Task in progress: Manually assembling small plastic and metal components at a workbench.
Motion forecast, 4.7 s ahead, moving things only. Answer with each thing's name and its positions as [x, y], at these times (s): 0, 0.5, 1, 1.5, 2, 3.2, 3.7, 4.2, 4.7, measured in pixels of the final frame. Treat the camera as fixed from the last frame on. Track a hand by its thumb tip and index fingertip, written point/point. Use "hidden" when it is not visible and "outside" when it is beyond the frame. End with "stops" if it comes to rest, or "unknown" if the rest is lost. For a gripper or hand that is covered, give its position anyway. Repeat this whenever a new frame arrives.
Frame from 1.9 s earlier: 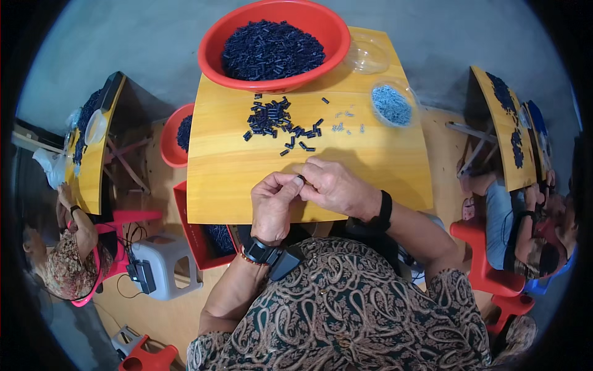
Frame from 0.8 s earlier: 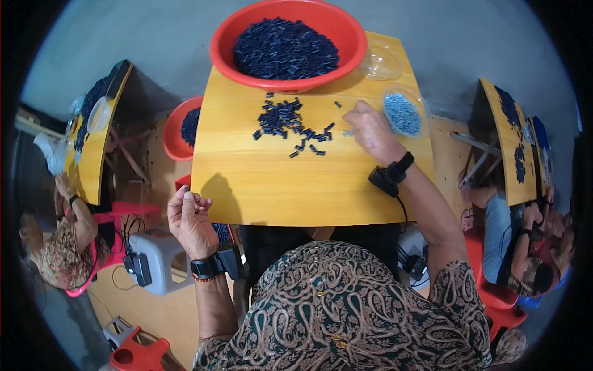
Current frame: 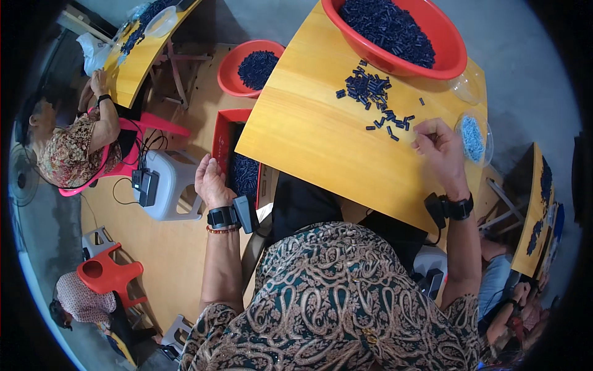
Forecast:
dark blue plastic sleeve: [371, 128] [371, 128] [371, 128] [371, 128] [360, 128] [387, 157] [390, 161] [388, 156] [383, 167]
small light blue spring pin: hidden [378, 171] [388, 169] [397, 167] hidden [393, 159] [391, 162] hidden hidden
left hand: [212, 158]/[208, 155] [345, 168]/[343, 161] [381, 171]/[377, 167] [364, 136]/[361, 128] [358, 135]/[357, 130] [373, 153]/[377, 151] [380, 162]/[379, 159] [375, 157]/[375, 154] [377, 170]/[373, 166]
right hand: [419, 138]/[420, 135] [386, 176]/[388, 171] [389, 179]/[393, 178] [399, 171]/[400, 171] [395, 173]/[396, 175] [399, 162]/[397, 163] [401, 164]/[402, 163] [396, 166]/[397, 159] [391, 177]/[391, 176]

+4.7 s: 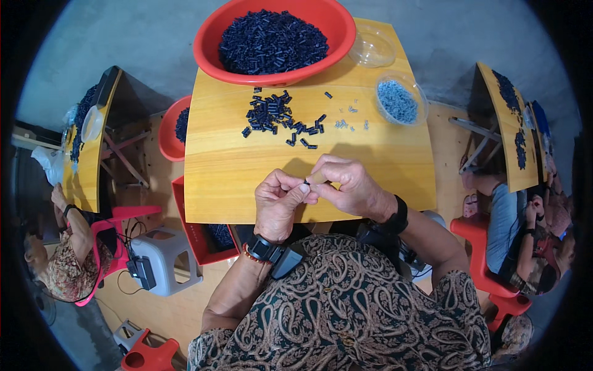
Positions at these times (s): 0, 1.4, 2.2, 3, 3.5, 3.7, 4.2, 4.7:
dark blue plastic sleeve: [306, 182] [285, 172] [290, 170] [301, 171] [301, 173] [302, 172] [302, 177] [307, 173]
dark blue plastic cap: hidden hidden [301, 158] [304, 163] [303, 168] [304, 167] [303, 172] [309, 169]
left hand: [305, 185]/[298, 184] [289, 175]/[285, 170] [291, 175]/[290, 170] [300, 176]/[300, 170] [302, 177]/[302, 173] stops
right hand: [317, 187]/[317, 185] [297, 121]/[305, 120] [307, 159]/[300, 153] [310, 163]/[304, 158] [313, 164]/[306, 161] [313, 164]/[307, 162] [312, 173]/[304, 170] [315, 175]/[307, 163]

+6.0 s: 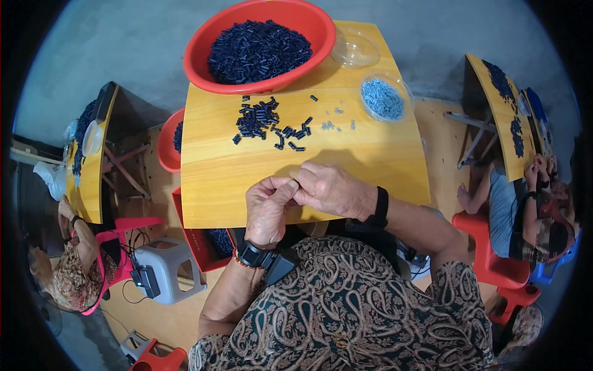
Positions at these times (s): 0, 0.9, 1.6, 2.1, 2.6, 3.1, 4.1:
dark blue plastic sleeve: [296, 183] [208, 186] hidden hidden hidden hidden hidden
dark blue plastic sleeve: [279, 147] [279, 147] [279, 147] [279, 147] hidden hidden [276, 168]
left hand: [291, 183]/[294, 184] [207, 191]/[206, 183] [171, 236]/[173, 234] [197, 199]/[192, 192] [272, 155]/[268, 146] [258, 154]/[255, 154] [267, 169]/[267, 162]
right hand: [298, 193]/[300, 183] [333, 112]/[333, 111] [323, 163]/[325, 163] [343, 182]/[343, 180] [340, 187]/[337, 183] [340, 189]/[336, 184] [339, 176]/[336, 173]

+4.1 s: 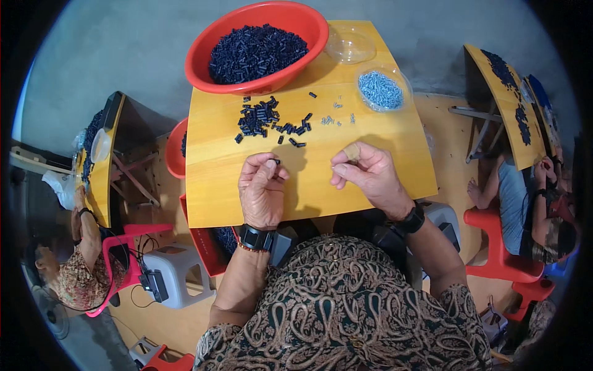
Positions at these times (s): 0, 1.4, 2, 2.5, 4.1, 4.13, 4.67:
dark blue plastic sleeve: [276, 161] [291, 182] [285, 180] [290, 178] [277, 169] stops
small light blue spring pin: [333, 168] [294, 181] hidden hidden hidden hidden hidden
left hand: [268, 164]/[268, 158] [289, 185]/[283, 183] [283, 184]/[278, 181] [284, 182]/[282, 180] unknown
right hand: [339, 168]/[336, 165] [303, 181]/[291, 168] [299, 189]/[297, 186] [298, 179]/[295, 178] [301, 135]/[297, 133] [300, 136]/[297, 133] [293, 144]/[292, 143]

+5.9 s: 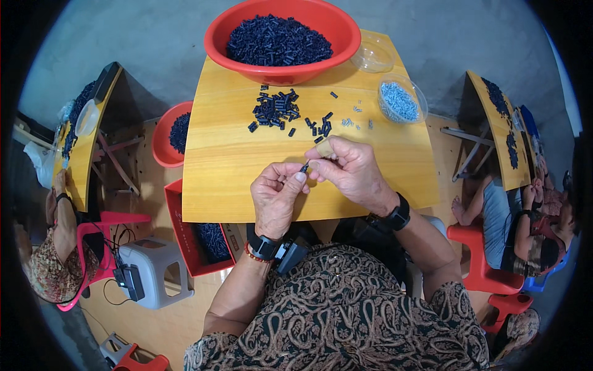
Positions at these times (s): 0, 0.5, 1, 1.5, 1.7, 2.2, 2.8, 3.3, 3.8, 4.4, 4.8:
dark blue plastic sleeve: [303, 170] [303, 171] [303, 177] [306, 173] [310, 174] [312, 178] [302, 173] [294, 169] [294, 169] hidden hidden
left hand: [302, 173]/[301, 168] [305, 175]/[302, 173] [302, 178]/[300, 176] [301, 177]/[301, 173] [301, 176]/[304, 173] [309, 181]/[312, 183] [305, 179]/[305, 183] [295, 172]/[294, 167] [295, 174]/[295, 166] [230, 178]/[227, 170] [163, 227]/[163, 228]
right hand: [315, 163]/[310, 158] [313, 166]/[309, 163] [311, 172]/[307, 173] [315, 184]/[307, 162] [310, 187]/[305, 170] [312, 191]/[309, 177] [306, 189]/[307, 180] [357, 125]/[357, 125] [356, 129]/[358, 127] [355, 173]/[356, 168] [359, 170]/[361, 164]

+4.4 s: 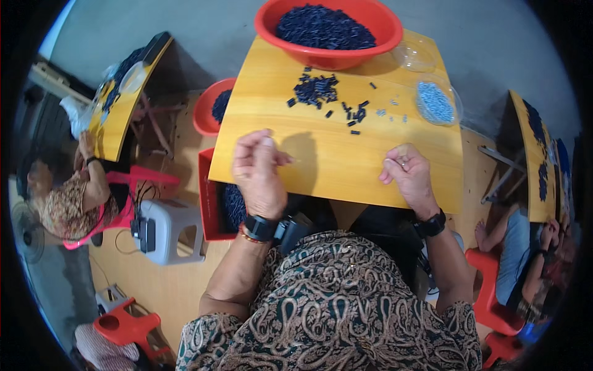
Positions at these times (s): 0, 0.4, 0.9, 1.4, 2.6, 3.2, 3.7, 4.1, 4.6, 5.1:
dark blue plastic sleeve: [329, 114] [329, 114] [329, 114] hidden [347, 161] [339, 158] [337, 153] [343, 157] stops
small light blue spring pin: hidden hidden hidden hidden [366, 160] [352, 157] [343, 154] hidden hidden hidden
left hand: [262, 141]/[262, 134] [189, 187]/[189, 188] [296, 124]/[296, 117] [324, 120]/[324, 115] [342, 163]/[344, 156] [335, 157]/[339, 150] [329, 154]/[328, 149] [334, 159]/[331, 156] [335, 160]/[336, 158] [338, 162]/[335, 161]
right hand: [386, 163]/[387, 158] [390, 160]/[393, 155] [386, 165]/[387, 160] [383, 168]/[384, 163] [371, 161]/[368, 156] [360, 157]/[356, 151] [351, 156]/[349, 149] [356, 155]/[353, 151] [360, 158]/[357, 155] [356, 164]/[354, 162]

